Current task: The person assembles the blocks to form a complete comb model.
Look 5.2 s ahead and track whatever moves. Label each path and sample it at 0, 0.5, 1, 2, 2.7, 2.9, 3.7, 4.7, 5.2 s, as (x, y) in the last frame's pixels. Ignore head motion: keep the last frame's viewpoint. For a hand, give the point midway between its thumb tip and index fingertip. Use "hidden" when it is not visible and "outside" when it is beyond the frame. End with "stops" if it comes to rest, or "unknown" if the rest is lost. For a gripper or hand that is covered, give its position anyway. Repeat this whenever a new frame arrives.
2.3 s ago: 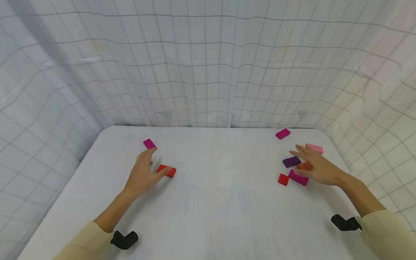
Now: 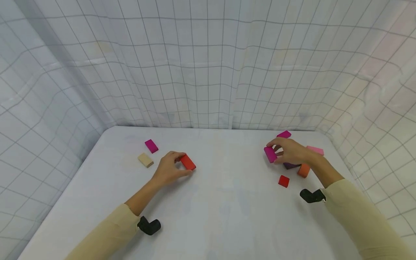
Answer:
red rectangular block: (187, 162) (202, 159) (218, 157) (231, 155) (234, 153) stops
magenta rectangular block: (270, 154) (256, 146) (241, 143) (236, 143) stops
left hand: (182, 163) (196, 159) (212, 157) (222, 155) (225, 153) (225, 154) (225, 154) (156, 150) (138, 158)
right hand: (263, 155) (248, 147) (234, 142) (231, 140) (230, 139) (230, 139) (230, 137) (229, 146) (229, 147)

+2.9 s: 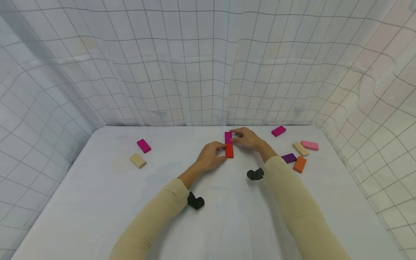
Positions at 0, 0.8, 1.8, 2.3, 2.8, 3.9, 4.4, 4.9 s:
beige wooden block: (138, 160) (138, 160) (138, 160) (138, 160) (137, 161) (199, 163) (217, 166) (231, 167)
left hand: (220, 151) (219, 152) (148, 150) (130, 158) (131, 161) (194, 164) (212, 167) (225, 167)
right hand: (224, 136) (225, 135) (223, 144) stops

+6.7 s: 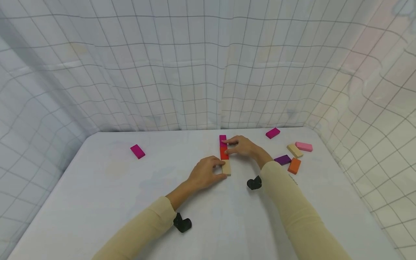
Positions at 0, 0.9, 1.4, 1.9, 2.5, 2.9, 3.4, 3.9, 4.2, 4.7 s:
small red square block: hidden hidden hidden (275, 179) (275, 179) (275, 179) (275, 179) (263, 178) (254, 178) (237, 180)
left hand: (219, 169) (219, 169) (218, 152) (221, 154) stops
right hand: (218, 147) (217, 147) (226, 139) (253, 142) (267, 158) (271, 169) (267, 178) (255, 179) (246, 179) (229, 181)

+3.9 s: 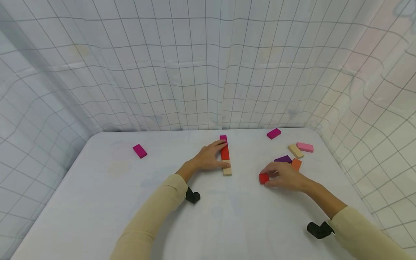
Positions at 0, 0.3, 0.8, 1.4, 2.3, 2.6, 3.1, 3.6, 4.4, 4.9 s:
small red square block: (264, 178) (255, 178) (238, 180) (231, 182) (228, 179) stops
left hand: (222, 154) (222, 154) (222, 154) (221, 154) (221, 153) (220, 154) (221, 154) (221, 154) (195, 151) (146, 148)
right hand: (256, 179) (246, 179) (230, 181) (223, 183) (224, 182) (223, 182) (223, 181) (223, 181) (221, 161) (218, 159)

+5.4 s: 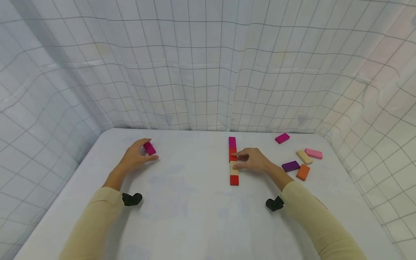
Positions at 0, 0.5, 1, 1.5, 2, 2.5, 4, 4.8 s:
magenta rectangular block: (150, 149) (148, 148) (150, 149) (173, 152) (207, 174) (221, 189) (235, 195) (235, 193)
left hand: (147, 148) (141, 148) (144, 149) (167, 152) (201, 175) (216, 189) (227, 199) (228, 196)

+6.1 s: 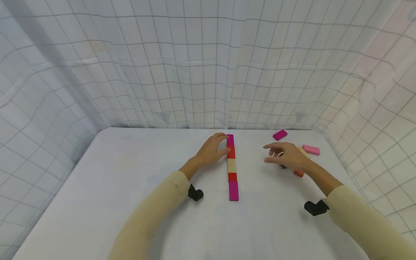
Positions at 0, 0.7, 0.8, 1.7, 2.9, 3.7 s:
orange rectangular block: (300, 172) (301, 168) (300, 168) (301, 166) (255, 196) (242, 215)
right hand: (258, 154) (291, 165) (292, 167) (293, 166) (245, 196) (233, 217)

